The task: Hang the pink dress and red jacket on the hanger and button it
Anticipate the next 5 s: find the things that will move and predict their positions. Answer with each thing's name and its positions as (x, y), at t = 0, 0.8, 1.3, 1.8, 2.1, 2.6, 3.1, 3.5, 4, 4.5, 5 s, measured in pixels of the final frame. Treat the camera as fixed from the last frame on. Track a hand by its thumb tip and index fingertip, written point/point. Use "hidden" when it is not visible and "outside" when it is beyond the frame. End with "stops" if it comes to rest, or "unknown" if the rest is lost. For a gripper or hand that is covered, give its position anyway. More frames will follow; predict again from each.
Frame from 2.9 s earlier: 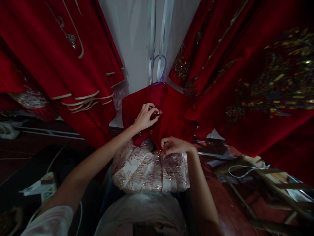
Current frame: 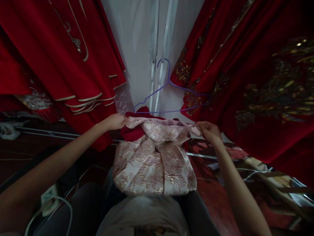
left hand: (129, 119)/(126, 122) (155, 126)/(155, 128) (154, 126)/(155, 128) (159, 127)/(160, 129) (155, 126)/(157, 127) (155, 126)/(157, 127) (158, 120)/(161, 121) (121, 109)/(121, 110) (130, 101)/(133, 101) (133, 116)/(133, 110) (129, 107)/(131, 108)
right hand: (200, 122)/(198, 122) (211, 111)/(208, 110) (214, 112)/(211, 112) (196, 99)/(193, 99) (207, 103)/(204, 103) (207, 105)/(205, 104) (185, 98)/(184, 97) (189, 95)/(188, 95) (188, 95)/(188, 96) stops

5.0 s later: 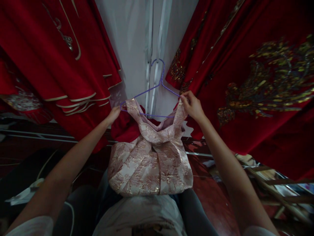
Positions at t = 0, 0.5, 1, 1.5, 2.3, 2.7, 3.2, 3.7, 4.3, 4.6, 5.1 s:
red jacket: (126, 127) (133, 119) (131, 123) (129, 119) (141, 107) (152, 107) (155, 110) (152, 107) (153, 112) stops
pink brocade dress: (152, 156) (151, 158) (145, 159) stops
left hand: (124, 107)/(126, 108) (141, 99)/(140, 101) (137, 106)/(137, 107) (139, 104)/(138, 104) (138, 107)/(137, 107) (140, 110)/(140, 110) (142, 111)/(141, 111) (142, 111)/(141, 111) (153, 119)/(151, 119) (152, 119)/(152, 116) (155, 116)/(155, 115)
right hand: (181, 97)/(181, 97) (180, 99)/(183, 102) (159, 110)/(159, 112) (152, 117)/(146, 118) (163, 101)/(161, 94) (204, 99)/(198, 96) (192, 111)/(190, 108) (163, 109)/(162, 112) (158, 112)/(160, 113) (155, 113)/(158, 113) (157, 115)/(157, 110)

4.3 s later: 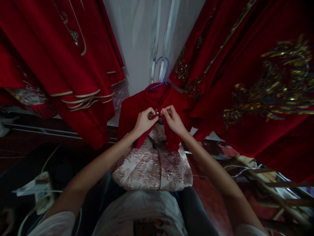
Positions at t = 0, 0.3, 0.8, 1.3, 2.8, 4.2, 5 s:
left hand: (157, 117)/(155, 117) (157, 117)/(156, 114) (159, 114)/(159, 113) (160, 117)/(160, 117) (151, 128)/(149, 128) (141, 124)/(143, 121) (140, 137)/(143, 134)
right hand: (163, 110)/(164, 112) (160, 111)/(162, 111) (162, 113)/(162, 108) (162, 115)/(162, 110) (151, 132)/(154, 130) (146, 122)/(146, 122) (154, 137)/(155, 135)

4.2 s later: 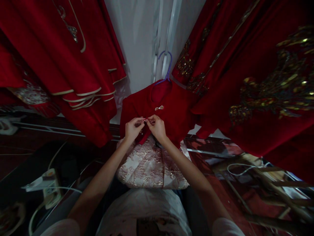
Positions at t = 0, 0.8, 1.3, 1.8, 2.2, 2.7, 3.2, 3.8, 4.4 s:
left hand: (143, 123)/(145, 119) (142, 135)/(145, 132) (143, 137)/(144, 134) (144, 138)/(144, 135) (142, 136)/(141, 132) (145, 137)/(145, 136) (146, 137)/(144, 138) (144, 122)/(145, 121) (156, 116)/(155, 118)
right hand: (148, 120)/(148, 120) (157, 135)/(157, 133) (149, 138)/(152, 137) (147, 135)/(149, 135) (151, 133)/(151, 133) (149, 137)/(151, 136) (148, 137)/(151, 137) (159, 146)/(159, 142) (162, 150)/(161, 145)

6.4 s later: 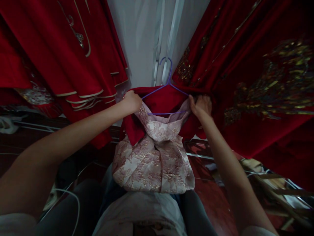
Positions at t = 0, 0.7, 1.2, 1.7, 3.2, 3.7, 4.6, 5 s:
red jacket: (162, 102) (131, 130) (131, 130) (131, 130) (131, 130) (131, 130) (131, 128) (130, 119)
left hand: (141, 104)/(139, 106) (137, 103)/(139, 102) (144, 118)/(144, 121) (159, 124)/(158, 125) (122, 106)/(124, 110) (129, 99)/(130, 103) (130, 120)/(130, 120) (130, 91)/(129, 93)
right hand: (191, 95)/(196, 98) (204, 103)/(203, 103) (189, 127)/(188, 128) (211, 114)/(210, 113) (191, 97)/(191, 96) (192, 96)/(192, 96) (190, 97)/(190, 97) (189, 98)/(189, 98)

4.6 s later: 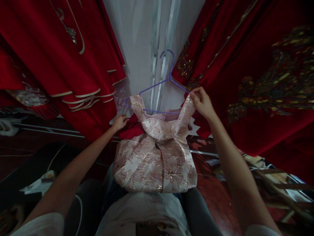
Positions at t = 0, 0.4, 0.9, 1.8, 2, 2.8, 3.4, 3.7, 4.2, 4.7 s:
red jacket: (130, 128) (127, 118) (136, 116) (132, 110) (133, 109) (155, 103) (159, 105) (161, 106) (161, 106) (161, 109)
purple hanger: (170, 79) (168, 79) (164, 79) (162, 78) (163, 77) (167, 79) stops
left hand: (130, 119)/(129, 119) (127, 89)/(126, 91) (142, 90)/(142, 95) (135, 90)/(139, 91) (136, 89)/(140, 92) (141, 97)/(140, 102) (142, 100)/(140, 104) (141, 100)/(141, 104) (156, 114)/(156, 111) (158, 115)/(155, 110)
right hand: (191, 93)/(191, 94) (189, 94)/(190, 95) (178, 98)/(183, 104) (152, 108)/(153, 109) (155, 110)/(155, 111) (208, 93)/(203, 89) (195, 114)/(201, 111) (161, 112)/(165, 111) (167, 114)/(168, 109) (164, 119)/(166, 110)

